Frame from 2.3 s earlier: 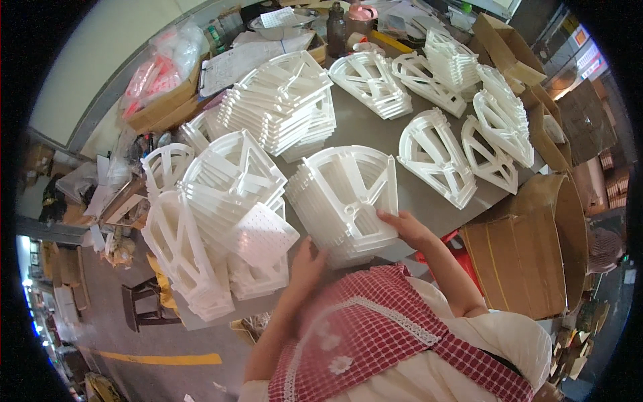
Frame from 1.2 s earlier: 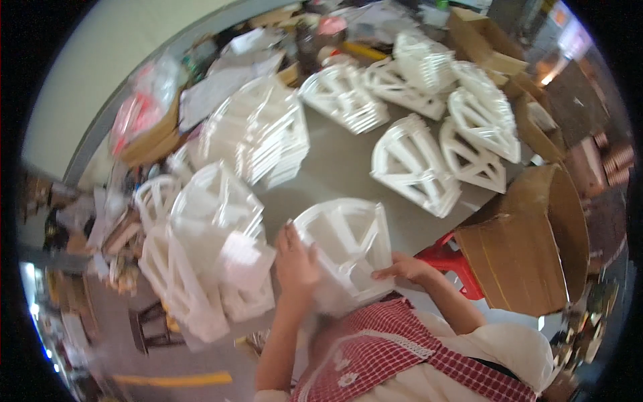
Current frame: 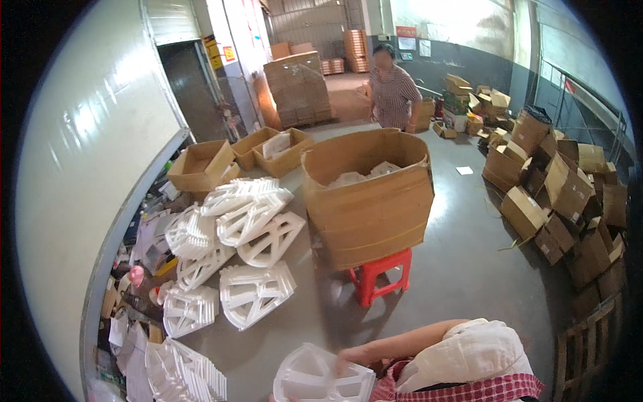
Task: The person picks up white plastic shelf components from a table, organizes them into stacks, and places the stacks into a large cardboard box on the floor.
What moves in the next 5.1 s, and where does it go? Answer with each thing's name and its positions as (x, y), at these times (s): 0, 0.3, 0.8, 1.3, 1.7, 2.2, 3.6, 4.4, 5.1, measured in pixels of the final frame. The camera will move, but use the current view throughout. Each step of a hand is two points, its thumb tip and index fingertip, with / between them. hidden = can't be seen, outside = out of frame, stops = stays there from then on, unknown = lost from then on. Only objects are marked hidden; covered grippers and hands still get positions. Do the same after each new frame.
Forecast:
stack of white plastic shelf components: (320, 376) (332, 381) (373, 346) (422, 382) outside outside hidden hidden hidden
left hand: (295, 397)/(269, 399) (309, 400)/(283, 401) (366, 382)/(332, 395) (441, 380)/(412, 392) outside unknown
right hand: (339, 376)/(335, 382) (359, 383)/(357, 390) (414, 352)/(406, 358) (443, 379)/(430, 386) outside outside unknown

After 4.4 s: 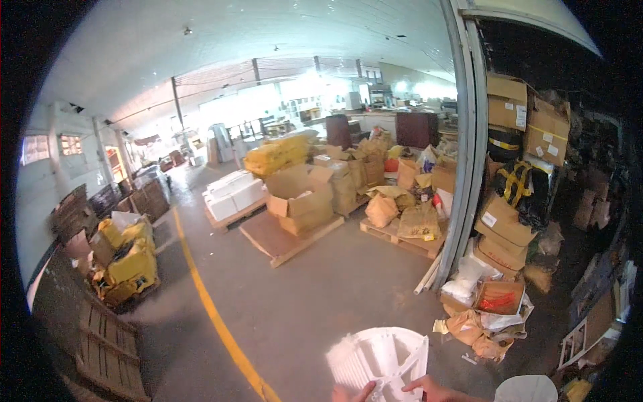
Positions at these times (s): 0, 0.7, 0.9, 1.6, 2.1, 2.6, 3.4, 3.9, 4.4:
stack of white plastic shelf components: (380, 362) (350, 238) (335, 223) (335, 178) (309, 179) (300, 189) (297, 216) (301, 222) (299, 224)
left hand: (372, 386)/(342, 387) (345, 246)/(323, 244) (334, 229)/(314, 231) (320, 175)/(318, 176) (306, 184)/(302, 186) (300, 207)/(298, 209) (345, 212)/(346, 216) (339, 212)/(340, 216) (338, 221)/(336, 228)
right hand: (404, 400)/(401, 390) (367, 264)/(364, 261) (353, 232)/(350, 235) (350, 186)/(351, 187) (322, 173)/(319, 178) (309, 180)/(307, 185) (300, 208)/(298, 214) (307, 216)/(308, 219) (303, 218)/(305, 220)

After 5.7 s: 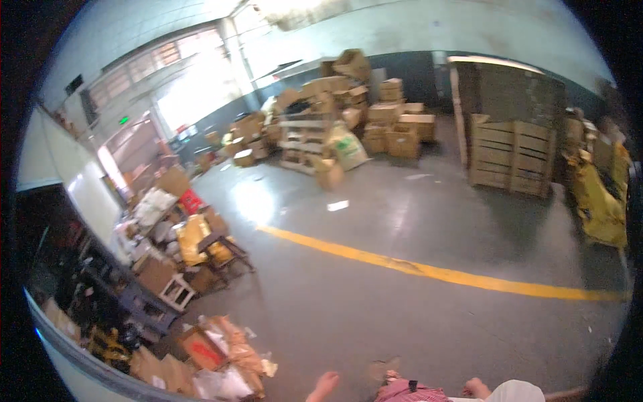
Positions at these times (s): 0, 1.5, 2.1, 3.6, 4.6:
left hand: (337, 385)/(335, 383) (245, 261)/(246, 267) (222, 220)/(222, 223) (160, 217)/(155, 218) (158, 190)/(152, 194)
right hand: (463, 388)/(462, 390) (308, 215)/(310, 217) (272, 202)/(273, 203) (220, 187)/(221, 187) (169, 196)/(166, 197)

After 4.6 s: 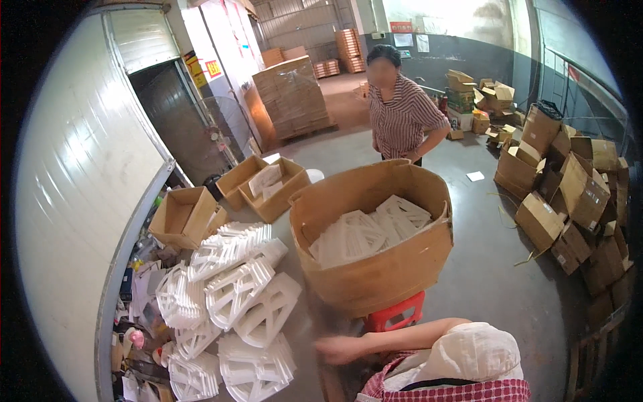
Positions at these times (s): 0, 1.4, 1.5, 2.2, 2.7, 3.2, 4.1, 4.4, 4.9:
white sticker sheet: hidden (302, 358) (306, 360) (312, 364) (320, 355) (314, 371) (340, 390) outside outside
left hand: outside (301, 387)/(269, 381) (299, 391)/(267, 385) (305, 386)/(278, 382) (313, 371)/(289, 368) (307, 393)/(286, 394) (331, 401)/outside outside outside
right hand: (331, 361)/(311, 347) (318, 353)/(307, 345) (319, 356)/(312, 349) (379, 333)/(377, 331) (359, 337)/(355, 338) (314, 332)/(296, 329) (331, 372)/(299, 365) outside outside

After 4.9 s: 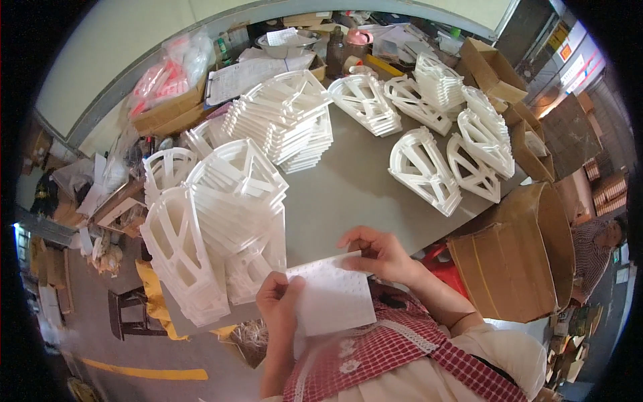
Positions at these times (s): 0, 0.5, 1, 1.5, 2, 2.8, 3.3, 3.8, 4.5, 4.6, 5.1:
white sticker sheet: (333, 294) (304, 303) (337, 296) (308, 280) (196, 305) (177, 290) (170, 290) (171, 288) (194, 295) (195, 295) (170, 298)
white fan-shaped plastic shelf component: (181, 246) (181, 246) (181, 246) (181, 246) (181, 246) (163, 242) (231, 208) (171, 252) stops
white fan-shaped plastic shelf component: hidden hidden hidden hidden hidden hidden (186, 236) (186, 236) (186, 236) (185, 238) (279, 179)
left hand: (300, 279)/(290, 289) (283, 288)/(277, 288) (312, 283)/(306, 281) (286, 276)/(280, 272) (173, 291)/(172, 290) (158, 276)/(158, 270) (150, 277)/(153, 269) (151, 277)/(153, 270) (182, 274)/(185, 265) (182, 273)/(185, 265) (148, 279)/(152, 274)
right hand: (346, 267)/(343, 246) (319, 270)/(314, 261) (343, 264)/(345, 259) (321, 240)/(316, 231) (211, 275)/(198, 270) (181, 222)/(193, 208) (312, 170)/(338, 171) (291, 193)/(299, 188) (177, 209)/(181, 200) (175, 218)/(184, 205) (286, 179)/(314, 177)

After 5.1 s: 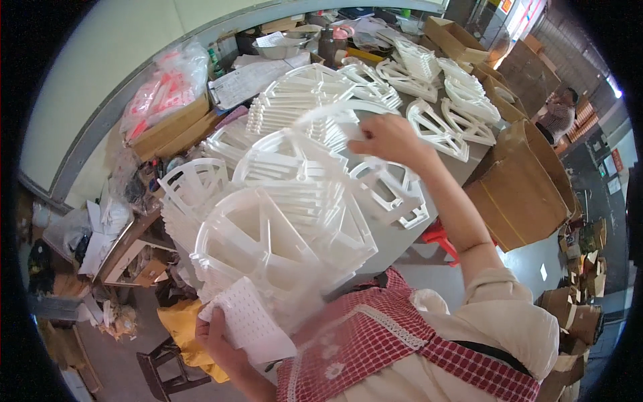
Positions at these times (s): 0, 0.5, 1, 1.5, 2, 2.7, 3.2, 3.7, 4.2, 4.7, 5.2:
white sticker sheet: (251, 322) (283, 296) (290, 301) (274, 306) (275, 303) (235, 323) (235, 323) (264, 312) (247, 310) (254, 302) (278, 294)
white fan-shaped plastic shelf component: (347, 151) (388, 186) (381, 186) (381, 186) (381, 186) hidden hidden hidden hidden hidden hidden
white fan-shaped plastic shelf component: (256, 246) (256, 246) (256, 246) (256, 246) (243, 245) (396, 175) (378, 183) (378, 183) (378, 183) hidden hidden
white fan-shaped plastic shelf component: hidden hidden hidden hidden hidden (255, 248) (255, 248) (255, 248) (251, 241) (393, 177) (387, 184)
left hand: (216, 310)/(217, 303) (239, 287)/(246, 281) (254, 289)/(256, 281) (239, 298)/(246, 295) (239, 296)/(244, 298) (198, 319)/(204, 315) (198, 327)/(201, 322) (235, 293)/(239, 280) (209, 302)/(214, 304) (214, 294)/(217, 286) (237, 288)/(241, 292)
right hand: (352, 151)/(372, 145) (381, 182)/(394, 176) (295, 256)/(287, 247) (255, 249)/(249, 245) (237, 240)/(249, 218) (392, 167)/(402, 160) (322, 182)/(318, 175) (236, 229)/(233, 228) (244, 236)/(268, 218) (391, 171)/(401, 164) (299, 234)/(294, 217)

